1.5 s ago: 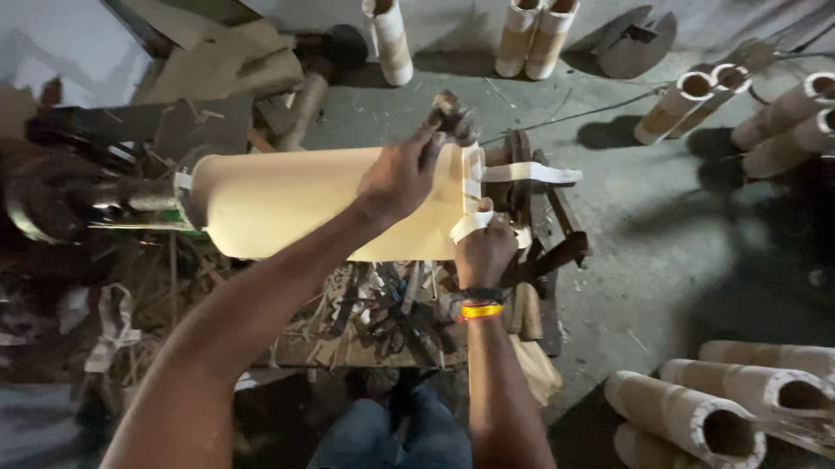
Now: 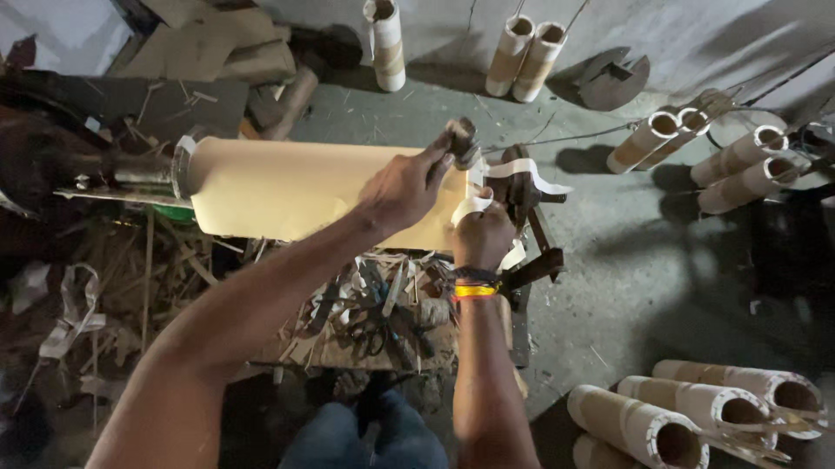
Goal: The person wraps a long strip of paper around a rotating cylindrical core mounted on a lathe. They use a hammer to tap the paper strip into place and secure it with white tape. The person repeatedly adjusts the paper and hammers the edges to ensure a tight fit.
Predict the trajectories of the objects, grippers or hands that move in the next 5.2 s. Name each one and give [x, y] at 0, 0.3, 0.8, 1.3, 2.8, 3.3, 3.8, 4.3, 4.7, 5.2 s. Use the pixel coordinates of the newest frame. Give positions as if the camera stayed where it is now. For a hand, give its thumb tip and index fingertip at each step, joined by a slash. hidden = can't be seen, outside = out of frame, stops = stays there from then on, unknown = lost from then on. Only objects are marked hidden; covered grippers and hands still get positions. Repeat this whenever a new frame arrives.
metal-headed hammer: [454, 143] [482, 23] [485, 88] [464, 104] [359, 285] hidden hidden hidden hidden hidden
long narrow tan paper strip: hidden hidden hidden hidden [462, 305] [491, 306] [502, 318] [467, 314] [461, 295] [455, 298]
short piece of white tape: [470, 207] [469, 198] [472, 199] [469, 202] [475, 207] [517, 216] [524, 222] [495, 244] hidden hidden
left hand: [446, 167]/[452, 135] [467, 73]/[472, 46] [478, 108]/[488, 86] [450, 113]/[457, 115] [367, 300]/[348, 262] [350, 341]/[348, 326] [390, 315]/[392, 297] [450, 217]/[457, 181] [460, 210]/[456, 203] [446, 221]/[448, 216]
right hand: [482, 196]/[477, 208] [478, 196]/[482, 209] [479, 190]/[480, 205] [473, 190]/[477, 202] [484, 187]/[475, 204] [519, 192]/[497, 216] [520, 219]/[504, 224] [480, 241]/[471, 241] [457, 237]/[460, 250] [440, 229]/[434, 249]

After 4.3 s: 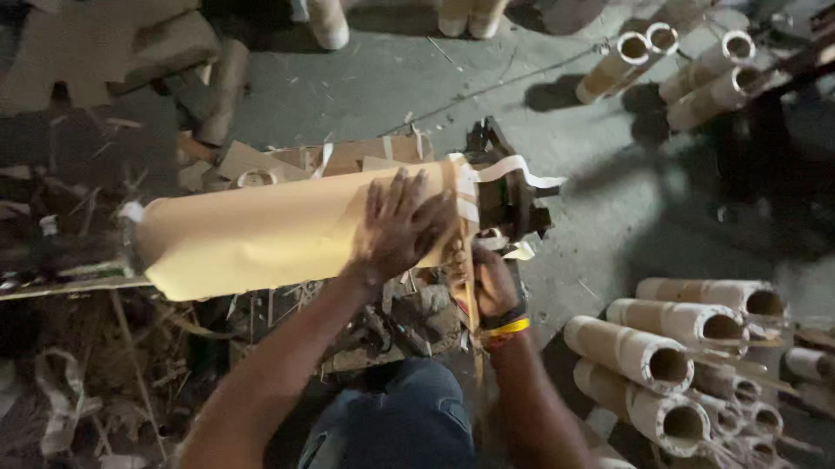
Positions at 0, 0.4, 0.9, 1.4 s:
left hand: [442, 233]/[441, 190] [453, 230]/[447, 222] [439, 240]/[439, 231] [430, 239]/[410, 244]
right hand: [473, 240]/[464, 244] [452, 248]/[458, 265] [434, 248]/[433, 272] [471, 258]/[452, 273]

